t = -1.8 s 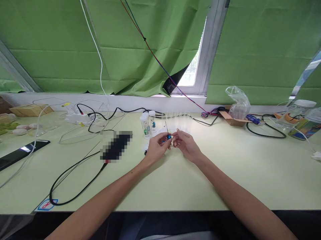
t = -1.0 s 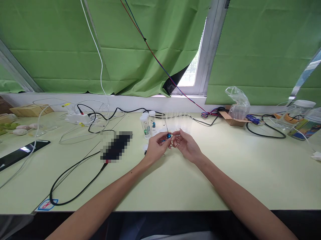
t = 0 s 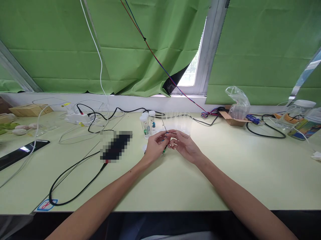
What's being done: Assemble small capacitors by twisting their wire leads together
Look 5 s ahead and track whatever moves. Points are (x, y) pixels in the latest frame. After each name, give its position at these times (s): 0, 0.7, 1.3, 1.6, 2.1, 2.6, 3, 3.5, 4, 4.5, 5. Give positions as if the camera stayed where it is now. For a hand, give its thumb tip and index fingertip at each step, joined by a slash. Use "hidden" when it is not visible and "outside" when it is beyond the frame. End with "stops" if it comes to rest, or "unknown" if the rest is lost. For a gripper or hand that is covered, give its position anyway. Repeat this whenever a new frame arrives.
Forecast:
right hand: (177, 132)/(170, 132) (176, 133)/(172, 134) (179, 129)/(174, 136) (180, 128)/(175, 136) (179, 130)/(173, 134) (179, 132)/(174, 133) (179, 132)/(174, 131) (178, 134)/(176, 132) (178, 134)/(176, 133) (178, 132)/(177, 133) (174, 142)/(172, 143)

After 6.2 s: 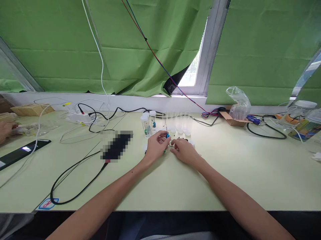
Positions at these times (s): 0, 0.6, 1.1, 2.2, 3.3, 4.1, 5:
blue capacitor with wire leads: (168, 135) (170, 138) (173, 144) stops
left hand: (171, 138)/(169, 134) (173, 140)/(172, 137) (175, 148)/(176, 143) (172, 146)/(175, 145) (166, 139)/(169, 137) (170, 145)/(171, 145) (171, 145)/(173, 146)
right hand: (172, 149)/(171, 146) (176, 135)/(173, 136) (178, 133)/(177, 137) (178, 134)/(176, 137) (177, 134)/(176, 135) (185, 138)/(185, 140) (185, 147)/(186, 150)

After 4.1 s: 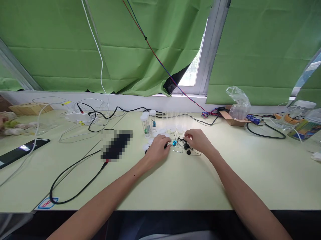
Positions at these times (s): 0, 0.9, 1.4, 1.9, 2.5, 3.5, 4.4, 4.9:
blue capacitor with wire leads: (174, 143) (174, 143) (175, 143) (174, 143) (174, 143) hidden (169, 136) (169, 135)
black capacitor with wire leads: (187, 147) (184, 146) (179, 143) (176, 145) (176, 144) (184, 130) (178, 133) (173, 136)
left hand: (170, 144)/(171, 144) (171, 145)/(173, 145) (175, 149)/(176, 150) (175, 147)/(178, 150) (173, 147)/(175, 150) (175, 147)/(180, 142) (171, 135)/(170, 131) (169, 132)/(167, 131)
right hand: (185, 138)/(185, 139) (184, 146)/(186, 149) (178, 143)/(180, 147) (176, 143)/(177, 146) (174, 147)/(177, 148) (183, 131)/(184, 128) (178, 135)/(179, 133) (173, 139)/(174, 138)

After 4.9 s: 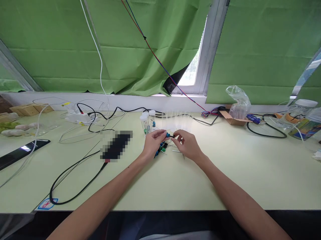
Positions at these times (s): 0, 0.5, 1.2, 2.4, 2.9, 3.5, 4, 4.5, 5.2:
left hand: (169, 132)/(167, 131) (169, 132)/(168, 133) (169, 133)/(167, 133) (169, 133)/(167, 131) (170, 133)/(168, 131) (173, 137)/(169, 131) (172, 137)/(169, 132) stops

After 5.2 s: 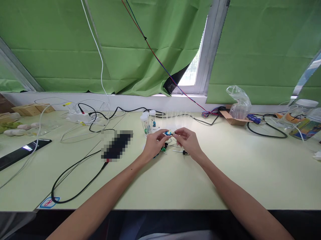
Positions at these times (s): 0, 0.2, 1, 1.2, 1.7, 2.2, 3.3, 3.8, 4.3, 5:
left hand: (171, 136)/(170, 132) (170, 136)/(169, 133) (171, 138)/(171, 134) stops
right hand: (173, 134)/(175, 135) (173, 135)/(175, 135) (176, 131)/(175, 139) (176, 130)/(176, 141) (177, 129)/(176, 142) (175, 133)/(174, 136) (177, 128)/(178, 142) (176, 132)/(175, 138) (176, 129)/(180, 144) (176, 131)/(174, 136)

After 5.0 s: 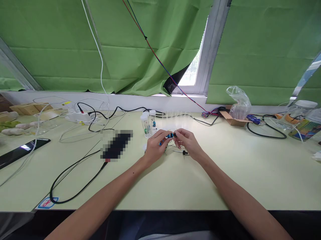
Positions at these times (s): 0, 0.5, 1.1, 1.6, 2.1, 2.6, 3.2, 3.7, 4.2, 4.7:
right hand: (176, 132)/(174, 136) (176, 129)/(178, 142) (176, 130)/(174, 136) (176, 129)/(179, 141) (178, 128)/(177, 140) (176, 130)/(179, 142) (178, 128)/(179, 144) (176, 132)/(179, 140) (178, 129)/(185, 146) (175, 131)/(175, 137)

